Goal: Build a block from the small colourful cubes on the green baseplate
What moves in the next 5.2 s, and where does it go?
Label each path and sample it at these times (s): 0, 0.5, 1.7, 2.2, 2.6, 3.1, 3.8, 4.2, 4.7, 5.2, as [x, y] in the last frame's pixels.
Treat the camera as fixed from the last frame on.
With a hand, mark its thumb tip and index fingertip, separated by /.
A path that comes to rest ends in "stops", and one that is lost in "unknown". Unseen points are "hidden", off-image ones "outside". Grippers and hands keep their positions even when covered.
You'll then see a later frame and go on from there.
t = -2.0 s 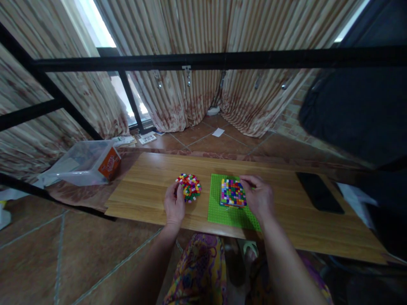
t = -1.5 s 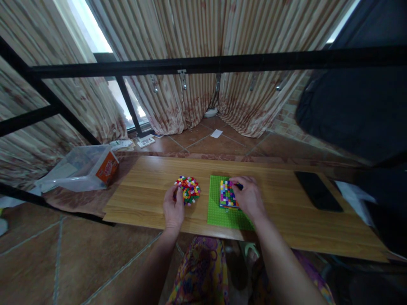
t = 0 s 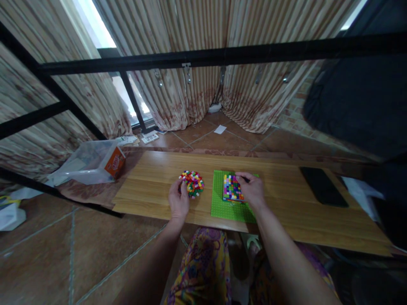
right hand: [237, 176]/[234, 174] [215, 188]/[208, 187] [199, 193]/[193, 193] [238, 176]/[233, 176] [236, 178]/[231, 177] [234, 177]/[235, 170] [233, 177]/[236, 169] [238, 174]/[246, 165] [196, 201]/[190, 200] [197, 199]/[194, 197]

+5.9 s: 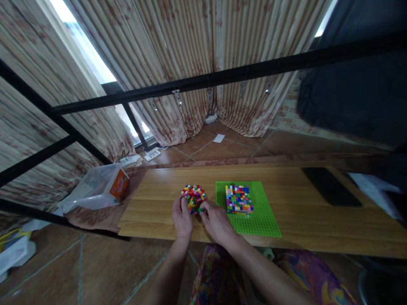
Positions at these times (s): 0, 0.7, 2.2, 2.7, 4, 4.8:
small green cube: [201, 209] [243, 182] [232, 186] [231, 187] hidden hidden
left hand: [184, 199]/[187, 196] [185, 200]/[187, 196] [185, 200]/[187, 196] [185, 200]/[188, 196] [189, 223]/[191, 219] [216, 194]/[220, 194]
right hand: [203, 213]/[199, 212] [244, 184]/[241, 177] [233, 186]/[232, 185] [232, 186]/[231, 185] [274, 183]/[270, 184] [260, 196]/[256, 194]

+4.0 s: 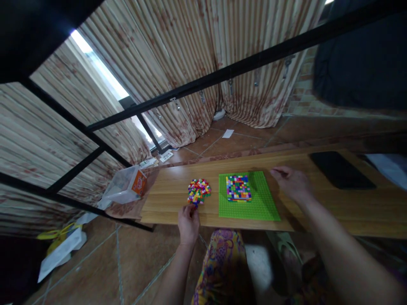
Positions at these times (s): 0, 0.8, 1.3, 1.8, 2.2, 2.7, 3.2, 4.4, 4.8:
left hand: [196, 211]/[197, 208] [217, 185]/[220, 185] [227, 180]/[231, 181] [226, 182]/[226, 176] [225, 175]/[227, 173] [228, 175]/[231, 177] [210, 182]/[213, 181] [214, 190]/[216, 188] [223, 181]/[226, 176]
right hand: [272, 171]/[270, 172] [259, 184]/[256, 183] [258, 181]/[256, 179] [257, 180]/[255, 178] [257, 181]/[254, 180] [254, 182]/[252, 181] [255, 183]/[253, 182] [251, 186]/[249, 185] [251, 186]/[249, 187]

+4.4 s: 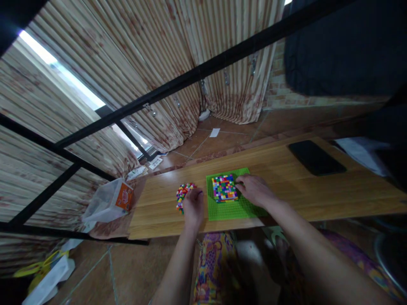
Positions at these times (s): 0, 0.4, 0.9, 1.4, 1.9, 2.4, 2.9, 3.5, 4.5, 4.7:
left hand: [201, 194]/[203, 192] [209, 184]/[212, 178] [209, 184]/[210, 176] unknown

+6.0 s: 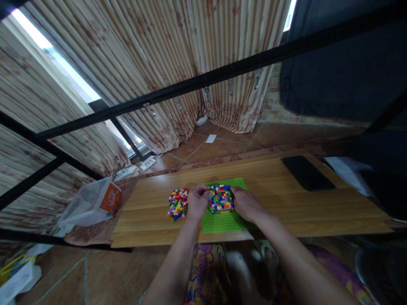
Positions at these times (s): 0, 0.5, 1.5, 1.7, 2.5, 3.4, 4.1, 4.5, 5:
left hand: [209, 191]/[210, 191] [208, 191]/[209, 191] [208, 187]/[212, 186] [191, 194]/[191, 189] [164, 204]/[169, 197] [171, 206]/[175, 199] [170, 206]/[174, 199] [171, 206]/[174, 199] [180, 206]/[183, 201]
right hand: [235, 197]/[230, 196] [237, 199]/[229, 195] [238, 193]/[233, 192] [237, 187]/[233, 185] [185, 222]/[181, 214] [191, 212]/[189, 202] [189, 212]/[188, 204] [188, 210]/[187, 203] [190, 210]/[185, 203]

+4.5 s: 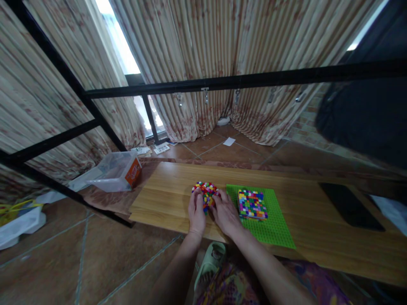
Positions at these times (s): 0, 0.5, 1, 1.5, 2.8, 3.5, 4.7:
left hand: [200, 197]/[200, 191] [209, 199]/[210, 196] [212, 200]/[211, 198] [210, 201]/[210, 200] [207, 198]/[207, 195] [209, 199]/[209, 199] [211, 201]/[211, 200]
right hand: [212, 205]/[211, 198] [217, 207]/[212, 198] [212, 204]/[211, 197] [210, 204]/[210, 199] [209, 199]/[210, 203] [210, 198]/[210, 203] [211, 195]/[213, 202]

